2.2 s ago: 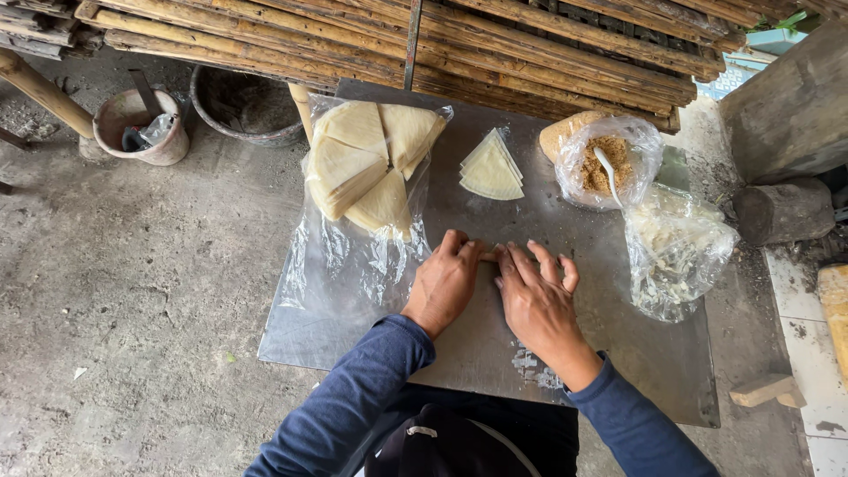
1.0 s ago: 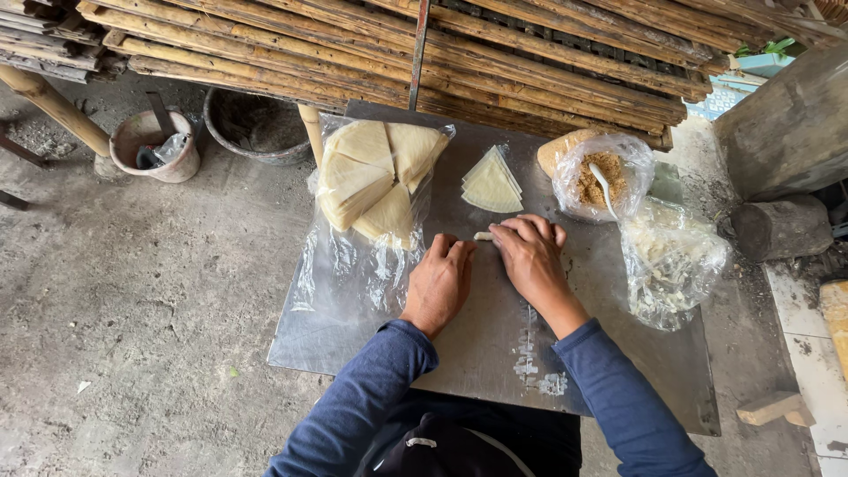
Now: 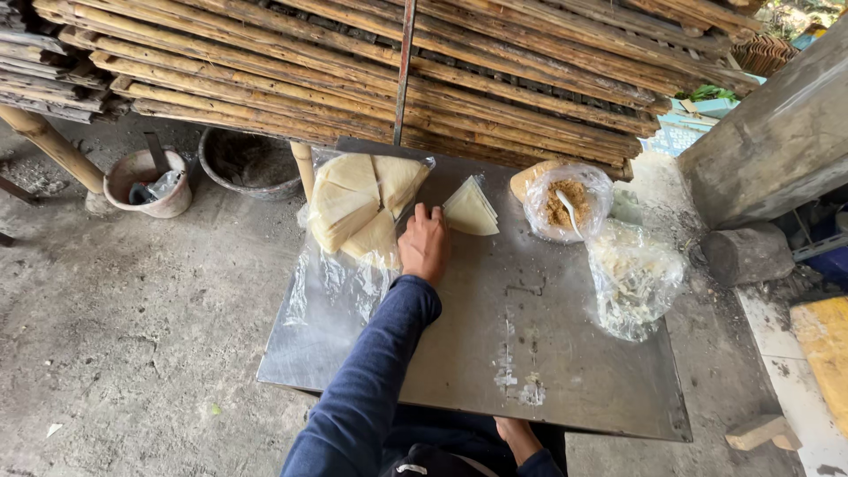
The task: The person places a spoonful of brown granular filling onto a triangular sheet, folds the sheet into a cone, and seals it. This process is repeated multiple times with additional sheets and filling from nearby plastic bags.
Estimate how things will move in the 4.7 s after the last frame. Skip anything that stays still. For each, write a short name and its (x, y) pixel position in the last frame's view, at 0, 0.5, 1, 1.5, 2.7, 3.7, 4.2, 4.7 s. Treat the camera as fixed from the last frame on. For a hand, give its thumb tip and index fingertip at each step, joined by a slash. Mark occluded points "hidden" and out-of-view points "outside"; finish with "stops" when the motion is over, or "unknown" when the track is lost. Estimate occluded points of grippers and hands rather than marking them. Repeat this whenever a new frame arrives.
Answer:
pale triangular pastry sheet: (468, 211) (468, 211) (469, 198) (504, 197) (475, 308) stops
white plastic spoon: (568, 211) (568, 211) (568, 211) hidden (575, 214) (515, 298) (490, 310) (486, 308)
left hand: (440, 225)/(436, 218) (449, 222)/(443, 221) (447, 226)/(445, 219) (450, 219)/(444, 219) (456, 314)/(447, 313) (443, 311)/(440, 306) (446, 320)/(438, 308) (445, 319)/(440, 310)
right hand: (476, 401)/(476, 390) (506, 445)/(497, 435) (468, 229)/(461, 213) (516, 183)/(516, 182) (580, 235)/(584, 221) (545, 311)/(537, 301) (524, 338)/(515, 317) (517, 337)/(508, 318)

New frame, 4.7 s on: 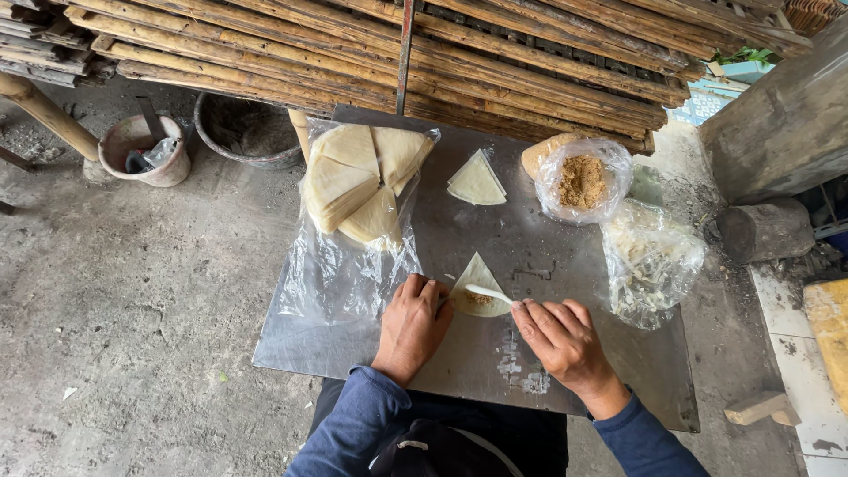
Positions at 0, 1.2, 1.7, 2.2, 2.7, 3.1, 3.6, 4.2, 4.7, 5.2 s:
pale triangular pastry sheet: (477, 290) (478, 290) (482, 291) (481, 288) (477, 280) (477, 280) (478, 277) (479, 277) stops
white plastic spoon: (492, 293) (592, 200) stops
left hand: (449, 303)/(443, 294) (455, 300)/(454, 291) (461, 302)/(466, 287) (462, 307)/(466, 294) (458, 310)/(467, 292) (462, 313)/(470, 296) (470, 303)/(469, 288) (474, 283)/(466, 273) (474, 291)/(469, 281) (473, 284)/(468, 276)
right hand: (523, 322)/(514, 303) (512, 321)/(510, 307) (509, 314)/(515, 300) (508, 307)/(506, 300) (486, 310)/(485, 293) (487, 323)/(484, 306) (491, 301)/(486, 289) (486, 288)/(487, 282) (483, 293)/(482, 288) (484, 294)/(482, 280)

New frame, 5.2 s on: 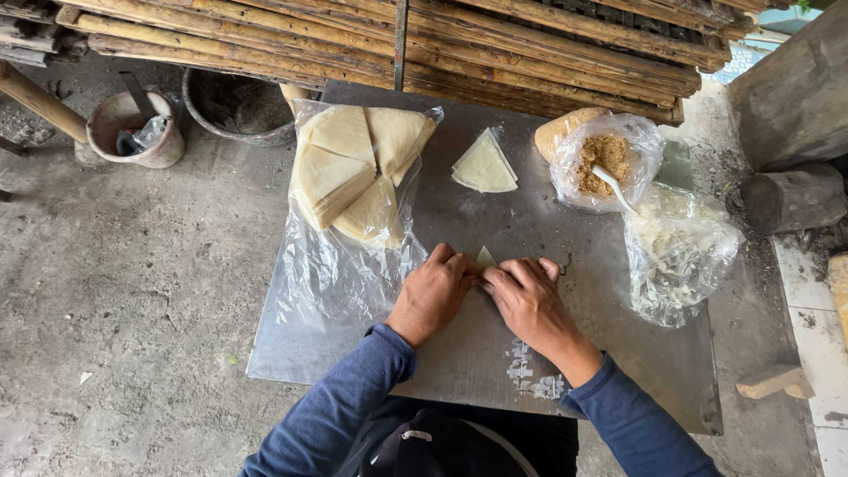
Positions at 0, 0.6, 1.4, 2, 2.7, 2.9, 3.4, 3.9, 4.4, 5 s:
pale triangular pastry sheet: (484, 265) (480, 264) (483, 261) (481, 277) (483, 252) (485, 252) (477, 431) hidden hidden hidden
pale triangular pastry sheet: (484, 166) (484, 166) (484, 166) (484, 166) (484, 166) (484, 166) (484, 166) (484, 166) (484, 161) (508, 147)
left hand: (475, 278)/(469, 270) (465, 275)/(464, 264) (468, 271)/(471, 255) (468, 274)/(464, 263) (463, 257)/(464, 242) (462, 257)/(465, 241) (461, 245)/(453, 232) (454, 177)/(445, 171) (459, 166)/(451, 157) (459, 168)/(453, 159)
right hand: (486, 290)/(485, 275) (487, 284)/(485, 272) (492, 269)/(492, 257) (492, 286)/(492, 271) (491, 261)/(490, 242) (494, 256)/(498, 246) (492, 431)/(488, 425) (478, 398)/(477, 401) (502, 269)/(507, 251) (521, 150)/(524, 149)

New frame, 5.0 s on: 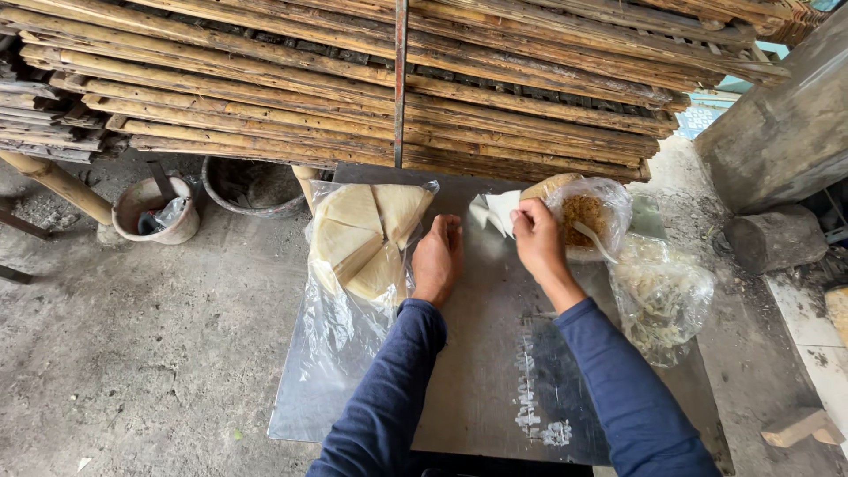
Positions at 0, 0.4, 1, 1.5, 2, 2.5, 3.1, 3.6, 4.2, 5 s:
pale triangular pastry sheet: (501, 211) (534, 241) (498, 346) stops
white plastic spoon: (590, 236) (590, 236) (590, 236) (590, 236) (590, 236) (591, 240) (601, 223) (608, 227) (601, 231) (531, 325)
left hand: (458, 231)/(453, 223) (463, 235)/(460, 223) (479, 328)/(474, 316) (468, 355)/(459, 335) (473, 356)/(466, 349) (478, 355)/(469, 350) (480, 354)/(476, 336) (479, 360)/(464, 348) (476, 357)/(469, 348) (462, 354)/(460, 347)
right hand: (512, 213)/(515, 212) (548, 241)/(550, 236) (527, 361)/(524, 344) (607, 302)/(607, 294) (628, 296)/(639, 281) (605, 257)/(615, 235) (619, 240)/(620, 231) (635, 239)/(631, 235) (623, 241)/(619, 238) (572, 335)/(565, 327)

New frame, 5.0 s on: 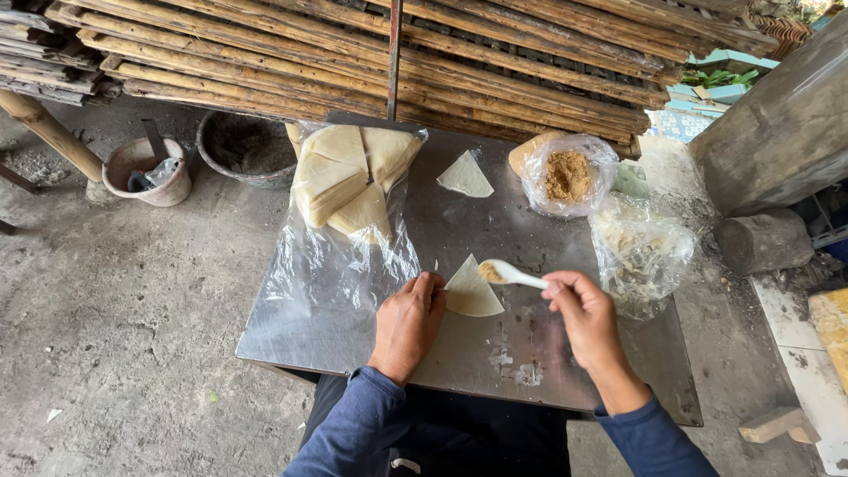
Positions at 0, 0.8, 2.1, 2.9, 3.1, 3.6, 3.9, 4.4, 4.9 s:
white plastic spoon: (511, 276) (487, 299) (564, 198) stops
left hand: (440, 292)/(438, 286) (441, 292)/(439, 287) (454, 298)/(458, 280) (458, 304)/(458, 294) (458, 305)/(459, 294) (460, 305)/(464, 294) (461, 313)/(466, 300) (462, 309)/(467, 294) (463, 307)/(464, 296)
right hand: (551, 286)/(544, 279) (526, 325)/(515, 311) (506, 319)/(503, 306) (497, 313)/(486, 300) (491, 313)/(487, 303) (483, 318)/(482, 305) (481, 321)/(479, 305) (478, 327)/(475, 304) (479, 315)/(475, 300)

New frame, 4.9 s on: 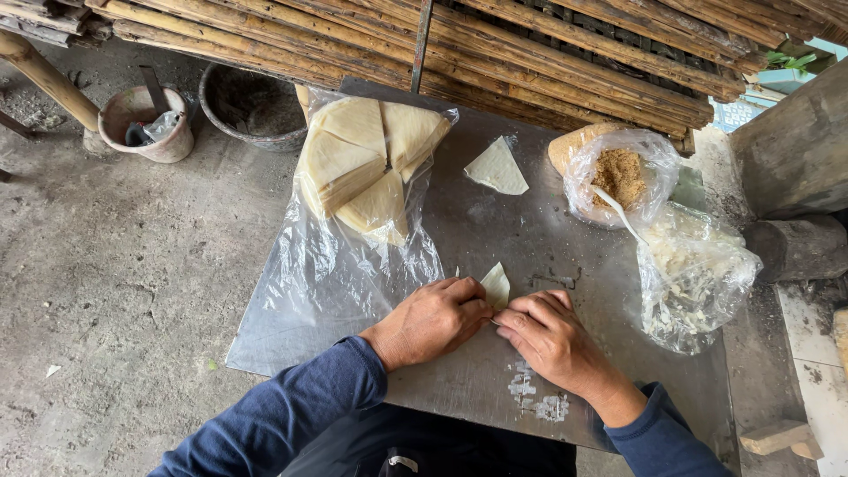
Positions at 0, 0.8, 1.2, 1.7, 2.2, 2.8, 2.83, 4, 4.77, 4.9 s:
pale triangular pastry sheet: (494, 291) (501, 300) (500, 296) (501, 294) (501, 293) (500, 290) (501, 290) (496, 263) stops
left hand: (485, 326)/(486, 312) (489, 302)/(487, 293) (490, 318)/(489, 306) (490, 312)/(489, 300) (489, 306)/(486, 294) (493, 298)/(487, 286) (493, 298)/(486, 285) (478, 273)/(486, 248) (486, 280)/(487, 250) (488, 279)/(490, 256)
right hand: (501, 334)/(498, 318) (511, 319)/(505, 309) (493, 326)/(498, 315) (497, 319)/(503, 309) (499, 316)/(502, 305) (503, 305)/(505, 294) (503, 304)/(505, 292) (494, 285)/(503, 237) (509, 267)/(509, 255) (507, 273)/(509, 260)

